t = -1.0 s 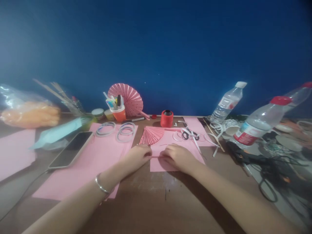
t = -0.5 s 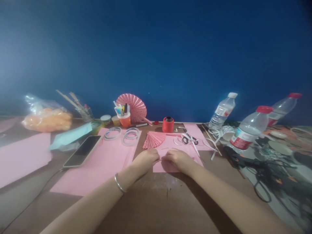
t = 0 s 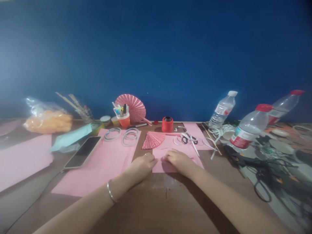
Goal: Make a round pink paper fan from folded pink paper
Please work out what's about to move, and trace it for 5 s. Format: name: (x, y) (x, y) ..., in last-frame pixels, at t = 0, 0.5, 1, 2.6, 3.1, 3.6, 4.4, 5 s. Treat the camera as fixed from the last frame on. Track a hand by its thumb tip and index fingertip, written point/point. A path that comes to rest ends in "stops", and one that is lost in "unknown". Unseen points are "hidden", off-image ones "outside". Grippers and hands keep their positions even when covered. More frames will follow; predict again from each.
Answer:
left hand: (151, 164)/(155, 163) (151, 166)/(154, 160) (152, 160)/(155, 159) (148, 169)/(151, 167) (159, 159)/(159, 160) (162, 160)/(164, 164) (155, 157)/(155, 163) (161, 159)/(162, 160)
right hand: (164, 162)/(164, 161) (167, 161)/(166, 162) (156, 159)/(156, 160) (161, 163)/(159, 164) (166, 160)/(164, 162) (166, 161)/(165, 162) (172, 159)/(173, 164) (169, 162)/(171, 168)

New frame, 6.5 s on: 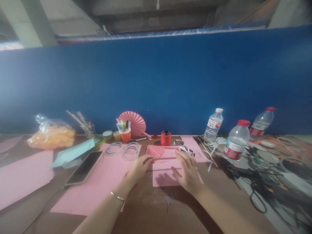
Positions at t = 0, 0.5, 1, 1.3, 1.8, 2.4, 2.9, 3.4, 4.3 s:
folded pink paper strip: (168, 159) (185, 175) (184, 175) (183, 173) (186, 175) (190, 179) (186, 172) (192, 145) (187, 156)
small pleated pink paper fan: (155, 151) (155, 151) (156, 156) (157, 159) (162, 162) (166, 163) (168, 161) (180, 153) (176, 155)
left hand: (152, 160)/(154, 160) (141, 151)/(144, 150) unknown
right hand: (175, 166)/(175, 154) (170, 172)/(169, 174) (170, 173)/(169, 176) (170, 172)/(166, 171) (171, 173)/(169, 174) (171, 173)/(171, 177) (173, 166)/(171, 168) (186, 141)/(183, 143) (177, 150)/(173, 151)

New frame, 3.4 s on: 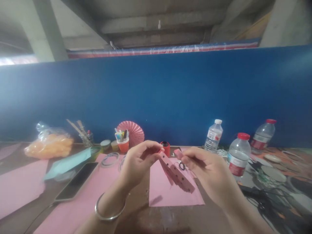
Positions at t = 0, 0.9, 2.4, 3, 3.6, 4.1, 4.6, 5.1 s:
folded pink paper strip: (188, 162) (182, 176) (182, 181) (182, 182) (181, 184) (168, 167) (167, 169) (172, 175)
small pleated pink paper fan: (175, 173) (169, 176) (168, 170) (168, 170) (168, 164) (157, 158) stops
left hand: (160, 154)/(161, 150) (160, 168)/(158, 160) (165, 173)/(161, 161) (166, 175)/(162, 163) (161, 161)/(163, 154) (148, 150)/(151, 146) stops
right hand: (182, 158)/(179, 160) (172, 169)/(168, 169) (170, 167)/(174, 175) (168, 168)/(174, 175) (166, 163)/(167, 167) (163, 165)/(168, 166) (163, 163)/(168, 173) (164, 165)/(170, 174)

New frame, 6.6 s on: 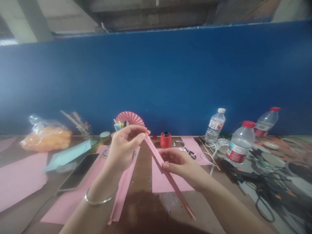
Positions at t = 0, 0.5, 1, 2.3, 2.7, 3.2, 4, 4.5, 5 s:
folded pink paper strip: (168, 174) (167, 177) (169, 177) (168, 179) (166, 179) (166, 172) (164, 155) (164, 154) (165, 152)
left hand: (145, 134)/(145, 131) (148, 132)/(150, 126) (161, 152)/(164, 141) (157, 157)/(158, 148) (156, 163)/(157, 148) (159, 143)/(161, 144) (158, 149)/(157, 151) (158, 153)/(159, 152) (152, 154)/(154, 150)
right hand: (162, 164)/(158, 155) (160, 168)/(157, 161) (166, 163)/(159, 162) (165, 160)/(152, 172) (159, 165)/(151, 175) (159, 158)/(156, 166) (164, 160)/(165, 170) (165, 160)/(168, 166) (175, 155)/(175, 157)

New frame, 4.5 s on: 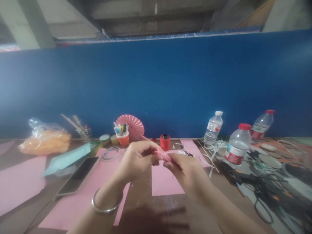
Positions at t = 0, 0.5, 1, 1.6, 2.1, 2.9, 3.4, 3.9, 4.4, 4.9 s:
folded pink paper strip: (165, 157) (166, 155) (166, 159) (158, 154) (159, 159) (162, 164) (160, 163) (155, 159) stops
small pleated pink paper fan: (159, 153) (158, 155) (156, 159) (152, 164) (154, 169) (157, 175) (156, 174) (150, 171) stops
black-handled scissors: (186, 153) (186, 153) (186, 153) (186, 153) (186, 153) (190, 154) (190, 155) (187, 145) (188, 145) (189, 143)
long white tape backing strip: hidden hidden hidden (192, 164) (191, 139) hidden hidden hidden hidden hidden
left hand: (159, 155)/(160, 155) (154, 156)/(155, 152) (155, 167)/(151, 162) (163, 149)/(163, 156) (165, 148)/(165, 156) (168, 152)/(168, 161) (168, 149)/(167, 157) (163, 145)/(163, 152) (163, 145)/(163, 153) (165, 147)/(165, 154)
right hand: (166, 162)/(168, 168) (175, 157)/(175, 159) (181, 162)/(184, 169) (192, 144)/(193, 149) (194, 144)/(193, 146) (193, 157)/(193, 156) (196, 159)/(194, 157) (183, 146)/(180, 150) (185, 145)/(181, 147) (182, 151)/(181, 147)

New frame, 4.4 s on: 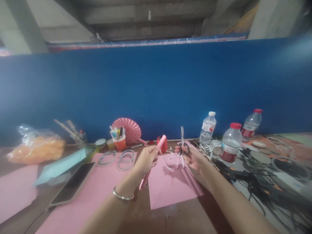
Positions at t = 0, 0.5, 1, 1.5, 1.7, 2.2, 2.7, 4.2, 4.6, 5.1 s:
folded pink paper strip: (153, 162) (154, 162) (152, 157) (148, 163) (147, 164) (150, 161) (152, 159) (162, 154) (173, 147) (180, 144)
small pleated pink paper fan: (148, 174) (148, 174) (144, 167) (141, 170) (139, 171) (142, 168) (144, 167) (155, 169) (162, 153) (160, 137)
black-handled scissors: (183, 146) (184, 143) (174, 163) (172, 163) (171, 164) (170, 166) (168, 165) (190, 157) (190, 157) hidden
left hand: (160, 147)/(159, 155) (161, 148)/(161, 156) (159, 149)/(158, 155) (150, 145)/(159, 157) (151, 146)/(157, 158) (159, 156)/(161, 160) (158, 154)/(159, 159) (153, 143)/(156, 141) (151, 142)/(152, 144) (140, 137)/(139, 139)
right hand: (182, 146)/(177, 148) (178, 152)/(177, 148) (166, 167)/(172, 166) (164, 166)/(174, 170) (164, 166)/(175, 171) (163, 167)/(173, 171) (162, 168)/(174, 170) (161, 158)/(162, 160) (174, 145)/(175, 146) (181, 144)/(182, 144)

